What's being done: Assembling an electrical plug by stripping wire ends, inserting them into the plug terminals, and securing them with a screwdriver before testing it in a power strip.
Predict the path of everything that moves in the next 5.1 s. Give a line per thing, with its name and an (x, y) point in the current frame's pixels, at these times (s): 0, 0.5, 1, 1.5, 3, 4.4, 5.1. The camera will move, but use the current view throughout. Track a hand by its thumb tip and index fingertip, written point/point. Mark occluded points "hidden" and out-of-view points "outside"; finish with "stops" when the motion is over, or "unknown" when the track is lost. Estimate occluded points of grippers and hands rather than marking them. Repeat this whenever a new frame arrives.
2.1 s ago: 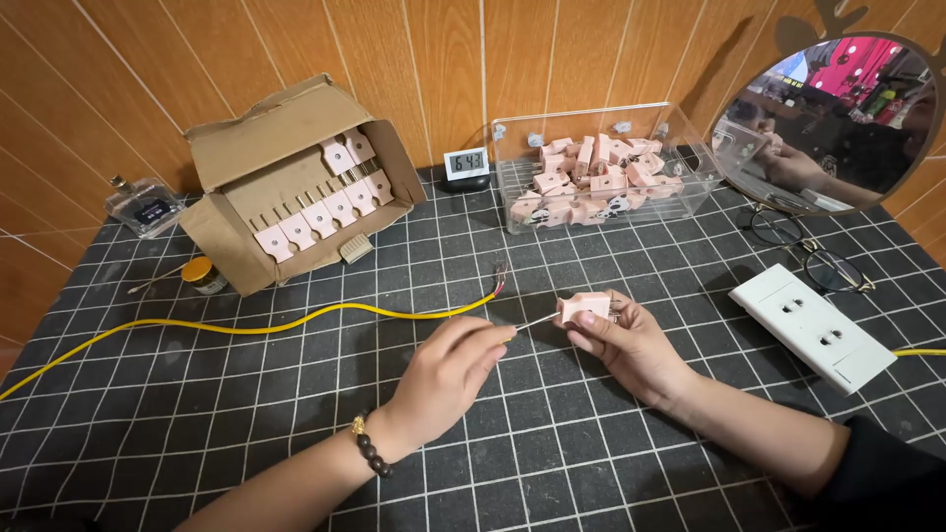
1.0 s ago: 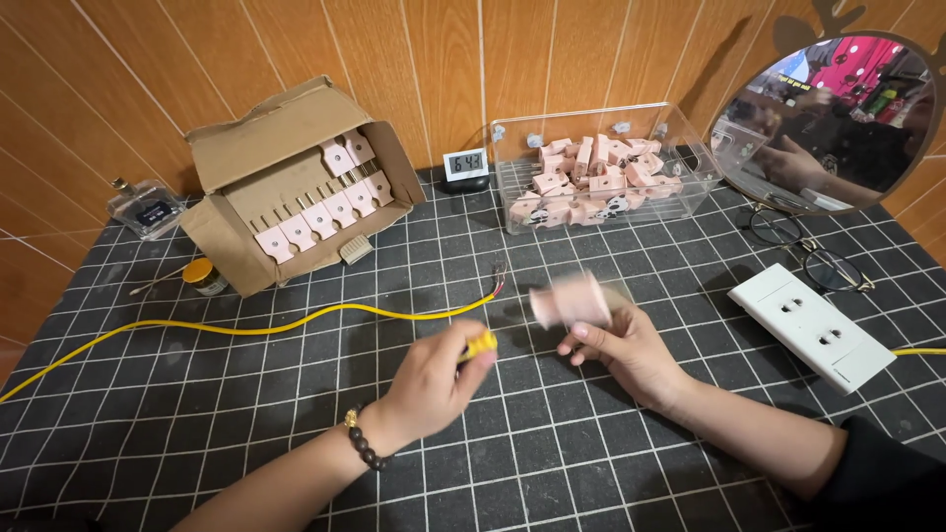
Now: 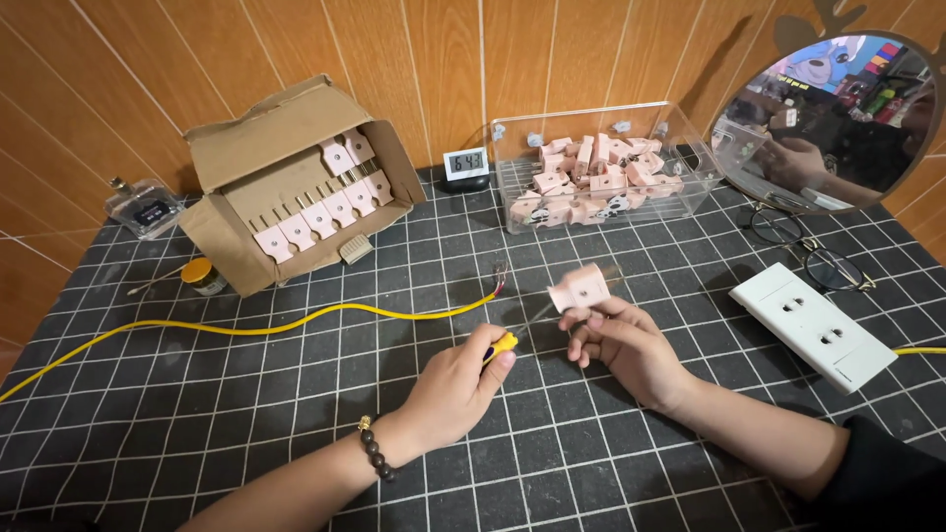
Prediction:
yellow and blue screwdriver: (511, 340) (512, 348) (505, 338) (516, 358) (487, 315) (523, 360) (504, 355)
pink plug: (579, 290) (581, 300) (578, 293) (589, 312) (539, 254) (644, 259) (558, 358)
left hand: (511, 357)/(508, 347) (513, 364)/(510, 356) (510, 344)/(507, 363) (519, 365)/(504, 386) (477, 315)/(500, 336) (522, 371)/(513, 365) (529, 387)/(523, 356)
right hand: (590, 321)/(569, 313) (593, 310)/(576, 323) (597, 315)/(576, 335) (588, 329)/(606, 287) (574, 332)/(565, 329) (658, 251)/(648, 263) (561, 375)/(568, 353)

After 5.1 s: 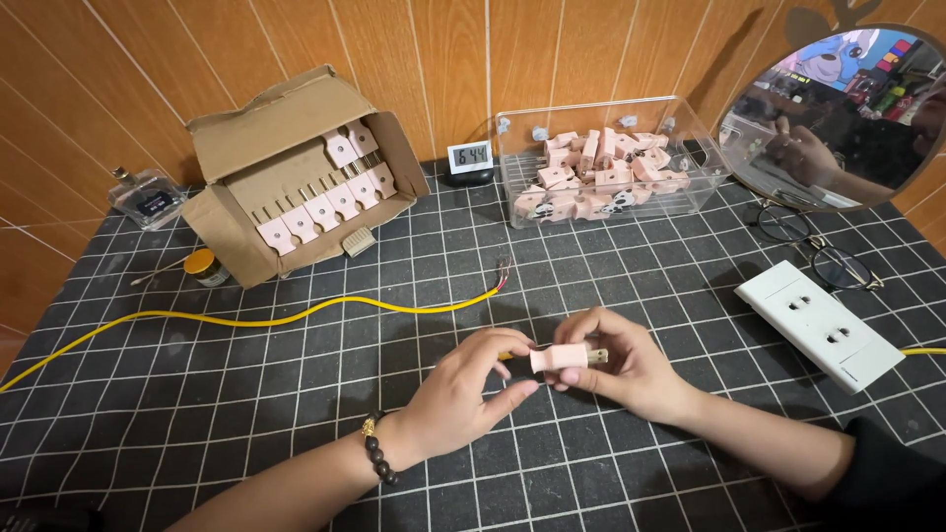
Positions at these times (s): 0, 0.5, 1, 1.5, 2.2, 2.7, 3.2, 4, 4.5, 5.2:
pink plug: (563, 358) (405, 194) (358, 170) (326, 154) stops
pink plug: hidden hidden hidden hidden hidden hidden hidden hidden (596, 147) (587, 304)
left hand: (533, 387)/(528, 355) (386, 204)/(419, 193) (321, 183)/(330, 176) (325, 178)/(334, 181) (528, 141)/(535, 160) (586, 186)/(554, 186) (608, 190)/(573, 207) (608, 191)/(583, 197) (605, 156)/(619, 137) (511, 382)/(530, 332)
right hand: (566, 375)/(572, 353) (555, 385)/(551, 334) (557, 372)/(549, 342) (557, 372)/(550, 350) (553, 371)/(549, 366) (554, 374)/(553, 372) (553, 373)/(553, 374) (554, 372)/(552, 372) (558, 360)/(552, 360) (607, 297)/(580, 284)

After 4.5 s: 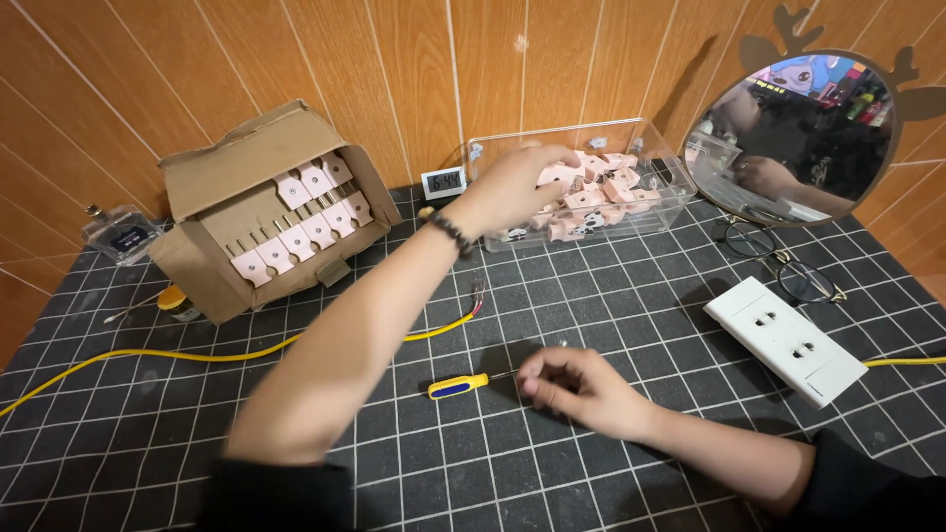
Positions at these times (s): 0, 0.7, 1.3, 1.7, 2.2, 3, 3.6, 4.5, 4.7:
yellow and blue screwdriver: (477, 381) (482, 384) (469, 369) (465, 369) (462, 362) (463, 378) (467, 359) (463, 363) (459, 368)
pink plug: (557, 176) (553, 331) (552, 341) (552, 339) (547, 333) (551, 341) (558, 327) (551, 337) (546, 340)
left hand: (565, 185)/(579, 166) (480, 413)/(497, 362) (465, 388)/(472, 355) (455, 384)/(467, 359) (450, 379)/(465, 358) (449, 388)/(477, 371) (452, 375)/(473, 347) (452, 374)/(467, 357) (441, 367)/(460, 359)
right hand: (526, 389)/(521, 388) (572, 324)/(547, 310) (568, 330)/(531, 315) (560, 339)/(533, 308) (567, 326)/(526, 314) (563, 340)/(531, 335) (561, 337)/(546, 314) (554, 349)/(543, 320) (549, 352)/(535, 323)

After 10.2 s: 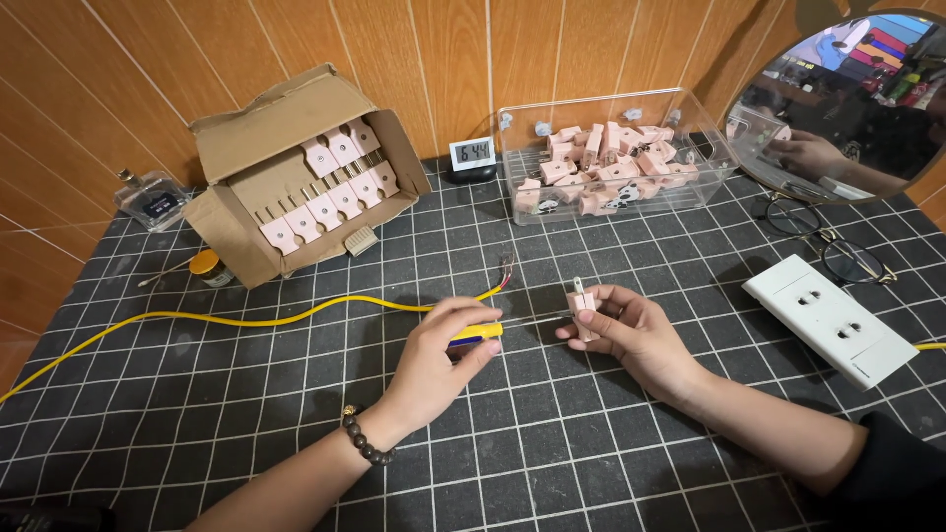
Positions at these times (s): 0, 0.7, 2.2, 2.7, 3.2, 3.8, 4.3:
pink plug: (582, 310) (601, 280) (632, 254) (629, 257) (614, 264) (629, 255) (632, 258)
left hand: (494, 339)/(501, 307) (465, 314)/(479, 310) (478, 321)/(488, 317) stops
right hand: (579, 313)/(575, 300) (603, 277)/(599, 260) (628, 263)/(640, 236) (628, 243)/(633, 247) (639, 257)/(631, 245) (627, 271)/(637, 258) (583, 313)/(578, 305)

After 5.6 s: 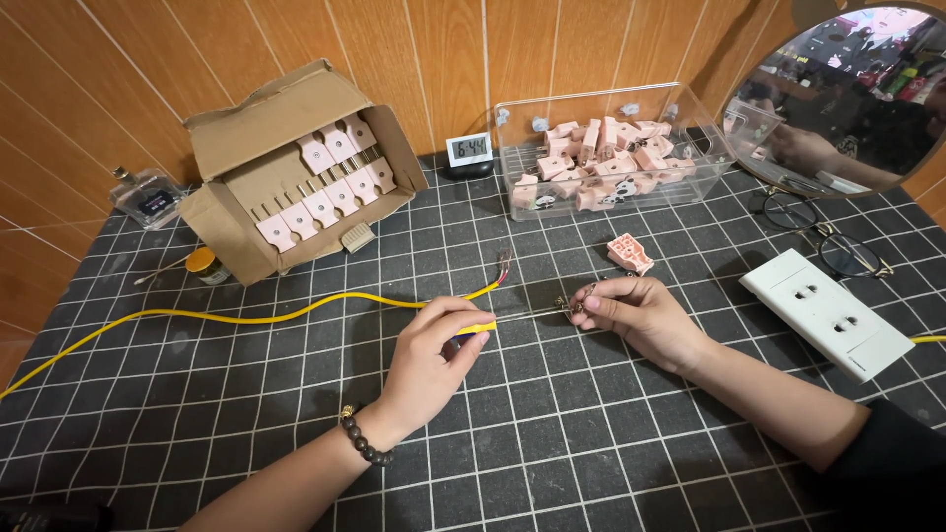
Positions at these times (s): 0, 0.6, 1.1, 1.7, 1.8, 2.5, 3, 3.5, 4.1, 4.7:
left hand: (482, 331)/(494, 316) (487, 335)/(495, 317) (486, 338)/(500, 327) (482, 346)/(497, 332) (497, 354)/(501, 326) (495, 341)/(501, 323) (490, 336)/(501, 318) (493, 337)/(500, 326) (484, 328)/(493, 323) (484, 325)/(493, 321)

